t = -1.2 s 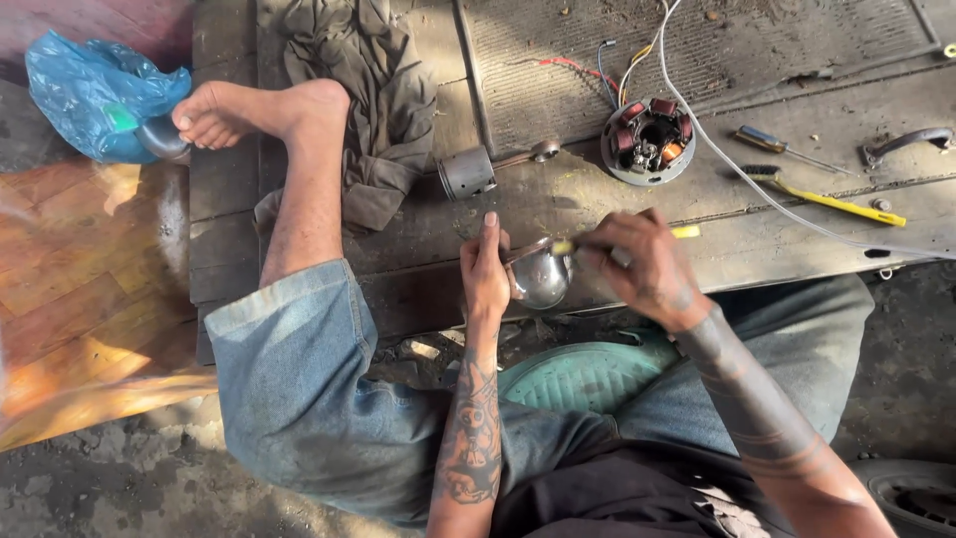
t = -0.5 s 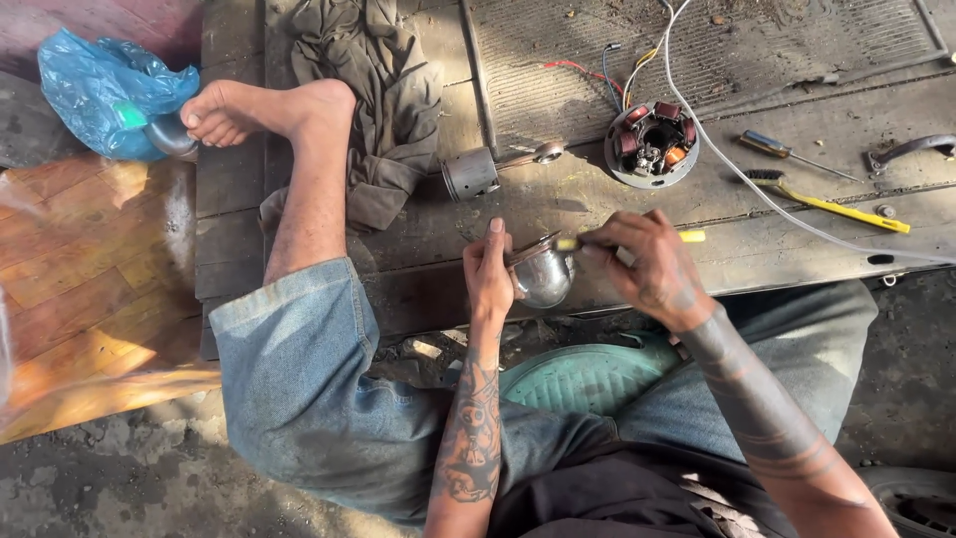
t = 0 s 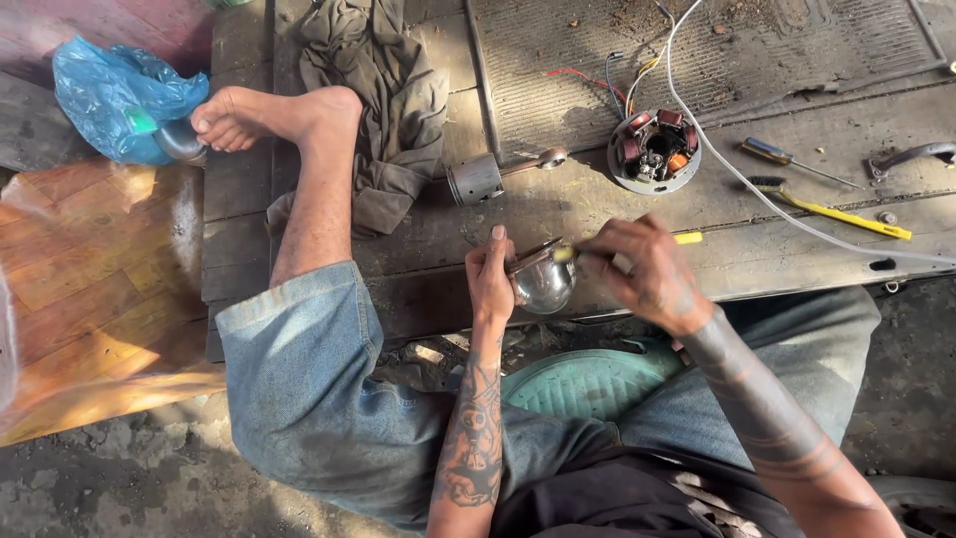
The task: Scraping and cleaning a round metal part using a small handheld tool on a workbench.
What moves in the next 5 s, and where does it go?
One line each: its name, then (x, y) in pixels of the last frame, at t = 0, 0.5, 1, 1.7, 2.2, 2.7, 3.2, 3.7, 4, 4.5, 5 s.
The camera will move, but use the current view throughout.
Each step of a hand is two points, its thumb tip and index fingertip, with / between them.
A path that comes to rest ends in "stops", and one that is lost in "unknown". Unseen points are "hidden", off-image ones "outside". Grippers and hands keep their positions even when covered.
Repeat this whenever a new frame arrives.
round shiny metal dome part: (541, 279) (540, 280) (537, 279) (544, 277) (543, 277) (531, 276) (528, 276) (525, 271) (537, 282) (526, 254) (519, 273)
yellow-handled wire brush: (627, 245) (626, 248) (622, 238) (630, 226) (624, 219) (625, 232) (616, 237) (599, 254) (632, 239) (642, 236) (640, 240)
left hand: (499, 228)/(510, 275) (496, 229)/(505, 276) (492, 228)/(499, 272) (507, 232)/(506, 255) (503, 227)/(501, 247) (488, 225)/(501, 269) (489, 229)/(496, 274) (486, 216)/(505, 251) (485, 208)/(497, 231) (492, 229)/(498, 234) (483, 255)/(476, 271)
right hand: (583, 258)/(580, 257) (576, 264)/(573, 265) (573, 260)/(574, 257) (583, 249)/(584, 244) (579, 245)/(582, 239) (583, 257)/(585, 253) (573, 267)/(573, 264) (554, 280)/(550, 275) (589, 251)/(588, 239) (599, 243)/(599, 233) (593, 248)/(598, 237)

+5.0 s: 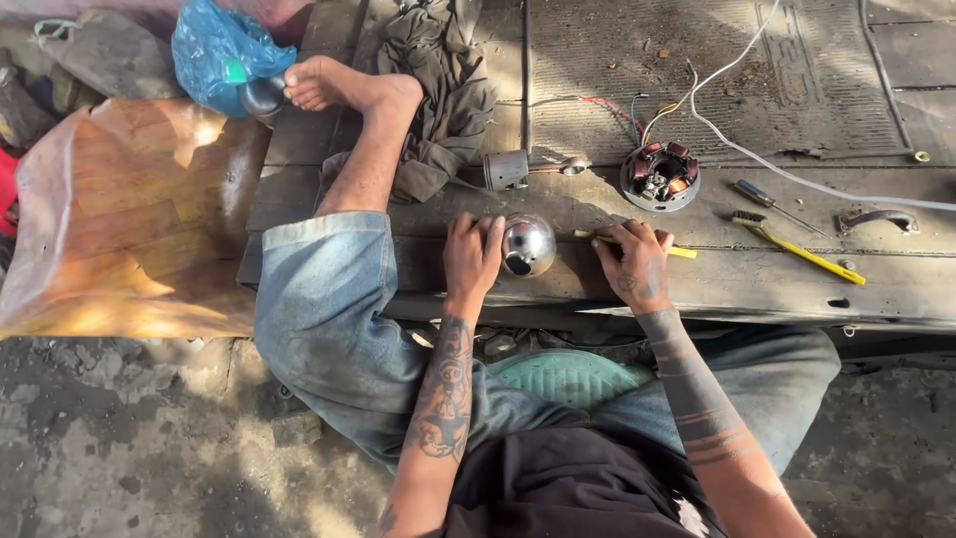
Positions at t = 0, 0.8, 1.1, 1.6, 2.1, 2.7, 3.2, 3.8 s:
yellow-handled wire brush: (635, 244) (613, 236) (605, 266) (586, 288) (573, 271) (577, 283) (577, 277) (577, 270)
left hand: (501, 221)/(492, 238) (543, 238)/(523, 206) (538, 232)/(526, 208) (532, 232)/(526, 210) stops
right hand: (594, 244)/(600, 236) (609, 250)/(614, 228) (610, 283)/(607, 252) (592, 307)/(585, 276) (576, 287)/(570, 255) (583, 304)/(578, 274) (579, 298)/(572, 272) (578, 290)/(572, 259)

